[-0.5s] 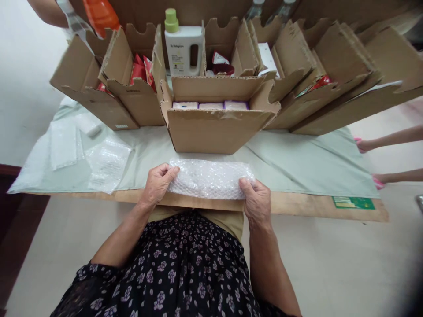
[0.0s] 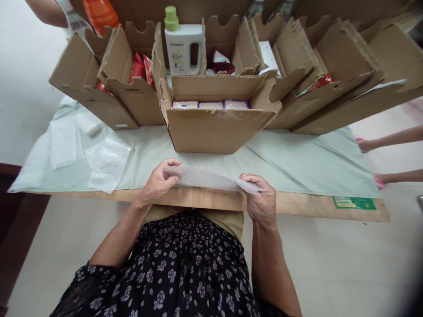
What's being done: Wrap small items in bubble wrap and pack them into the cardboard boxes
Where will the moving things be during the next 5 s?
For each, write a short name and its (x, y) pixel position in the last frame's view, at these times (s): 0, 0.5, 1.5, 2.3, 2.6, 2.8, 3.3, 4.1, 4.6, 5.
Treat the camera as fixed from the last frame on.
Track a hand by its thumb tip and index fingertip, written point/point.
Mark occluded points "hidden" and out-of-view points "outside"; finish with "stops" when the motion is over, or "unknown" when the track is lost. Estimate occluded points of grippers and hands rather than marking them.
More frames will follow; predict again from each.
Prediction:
bubble wrap sheet: (209, 179) (213, 177) (205, 197) (207, 179) (205, 180) (209, 181) (211, 182) (212, 184) (208, 183) (213, 185)
left hand: (181, 177)/(180, 165) (191, 173)/(190, 176) (186, 194)/(187, 158) (172, 163)/(169, 148) (201, 183)/(203, 166) (191, 185)/(187, 166) (186, 203)/(187, 179) (181, 180)/(181, 182) (180, 177)/(176, 179) (177, 178)/(172, 180)
right hand: (239, 183)/(241, 181) (240, 177)/(242, 172) (226, 170)/(224, 175) (246, 159)/(248, 150) (204, 181)/(204, 163) (226, 181)/(230, 165) (238, 201)/(243, 181) (247, 187)/(244, 189) (234, 181)/(236, 179) (243, 188)/(246, 173)

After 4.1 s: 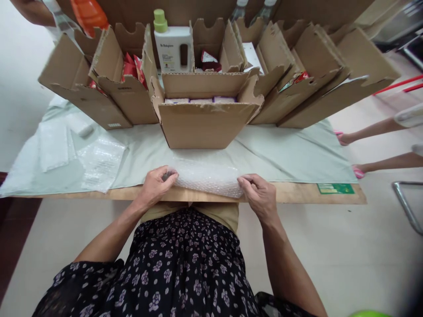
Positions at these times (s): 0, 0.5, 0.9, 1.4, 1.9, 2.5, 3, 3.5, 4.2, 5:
bubble wrap sheet: (206, 177) (203, 178) (206, 177) (207, 84) (206, 94) (207, 101) (206, 94) (206, 94) (186, 126) (160, 115)
cardboard box with purple-white packs: (204, 113) (204, 113) (204, 113) (204, 113) (204, 113) (204, 113) (204, 113) (207, 113) (184, 129) (154, 114)
left hand: (176, 174)/(176, 177) (175, 174)/(171, 176) (172, 173)/(167, 175) (129, 92)/(104, 44) (166, 89)/(174, 89) (169, 101)/(170, 107) (152, 81)/(148, 80) unknown
right hand: (238, 177)/(236, 180) (227, 174)/(229, 173) (234, 178)/(237, 165) (275, 100)/(313, 63) (244, 91)/(244, 89) (244, 97)/(243, 102) (258, 87)/(264, 86) (236, 118)/(236, 110) (222, 126)/(224, 108) (185, 92)/(188, 76)

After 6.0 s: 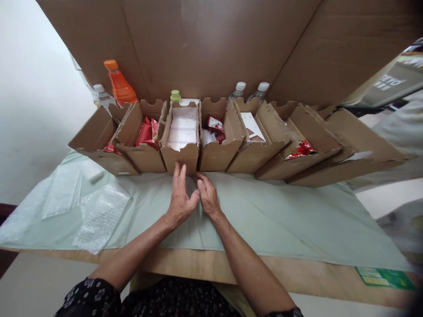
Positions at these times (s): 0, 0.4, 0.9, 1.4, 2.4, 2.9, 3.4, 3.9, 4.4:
cardboard box with purple-white packs: (182, 141) (177, 130) stops
cardboard box with two red snack bags: (144, 138) (144, 138) (144, 138) (131, 149) (209, 185) (207, 182) stops
long bubble wrap sheet: (101, 217) (101, 217) (101, 217) (101, 217) (101, 217) (102, 206) (137, 204) (155, 282) (181, 255)
left hand: (194, 190)/(185, 164) (191, 213)/(193, 191) (193, 249)/(202, 238) (130, 228)/(129, 212) (172, 215)/(167, 191) (117, 222)/(112, 208) (110, 230)/(116, 226) (136, 311)/(133, 306) (137, 229)/(137, 227)
right hand: (199, 179)/(193, 173) (199, 179)/(194, 175) (170, 173)/(169, 162) (137, 160)/(139, 161) (230, 207)/(233, 199) (238, 224)/(236, 216) (213, 242)/(215, 223) (181, 252)/(181, 222) (233, 246)/(234, 245)

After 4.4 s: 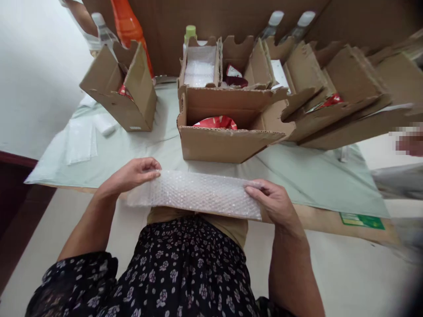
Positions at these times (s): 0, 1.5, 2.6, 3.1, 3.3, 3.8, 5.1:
long bubble wrap sheet: (197, 194) (210, 193) (215, 193) (207, 193) (208, 193) (209, 193) (213, 195)
left hand: (159, 172)/(158, 172) (202, 174)/(207, 175) (177, 177)/(178, 161) (165, 189)/(166, 172) (148, 198)/(159, 182) (158, 204)/(169, 192) (168, 183)/(163, 185)
right hand: (244, 187)/(243, 189) (258, 195)/(265, 186) (256, 187)/(266, 173) (257, 202)/(261, 188) (271, 222)/(271, 203) (260, 220)/(250, 211) (253, 197)/(257, 199)

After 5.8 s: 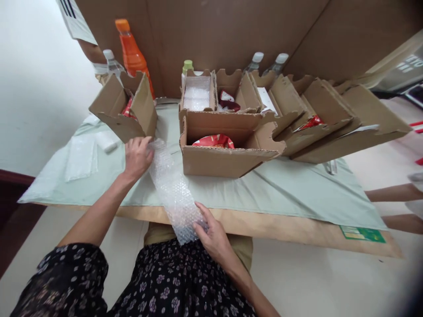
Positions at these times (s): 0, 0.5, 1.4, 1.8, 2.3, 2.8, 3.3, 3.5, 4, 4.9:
long bubble wrap sheet: (173, 192) (164, 180) (163, 189) (162, 188) (163, 188) (163, 195) (191, 207) (250, 173) (241, 142) (241, 146)
left hand: (151, 153)/(153, 143) (155, 199)/(160, 183) (158, 208)/(159, 206) (154, 205)/(155, 195) (155, 189)/(154, 185) (162, 201)/(163, 191) (182, 208)/(186, 193) (184, 174)/(184, 151) (191, 159)/(200, 157) unknown
right hand: (195, 224)/(193, 203) (179, 194)/(174, 188) (174, 197)/(170, 195) (170, 207)/(164, 203) (170, 201)/(165, 191) (169, 198)/(168, 196) (201, 208)/(200, 206) (259, 168)/(258, 163) (242, 140)/(248, 142) (252, 166)/(256, 161)

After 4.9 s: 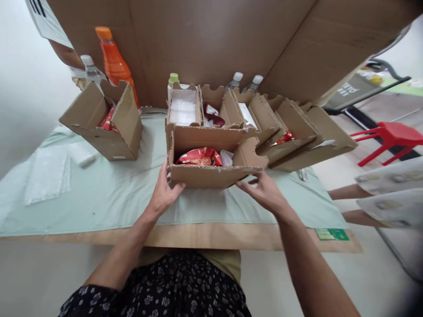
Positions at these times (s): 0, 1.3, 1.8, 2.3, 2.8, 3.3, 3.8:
cardboard box with two red snack bags: (213, 161) (157, 178) (161, 167) (160, 160) (147, 129) (149, 118) (149, 118)
long bubble wrap sheet: (227, 158) (184, 188) (174, 187) (168, 186) hidden hidden hidden
right hand: (238, 178)/(241, 172) (193, 217)/(200, 191) (174, 208)/(179, 191) (167, 208)/(171, 187) (162, 179)/(169, 157) (171, 183)/(167, 174) (171, 182)/(166, 179)

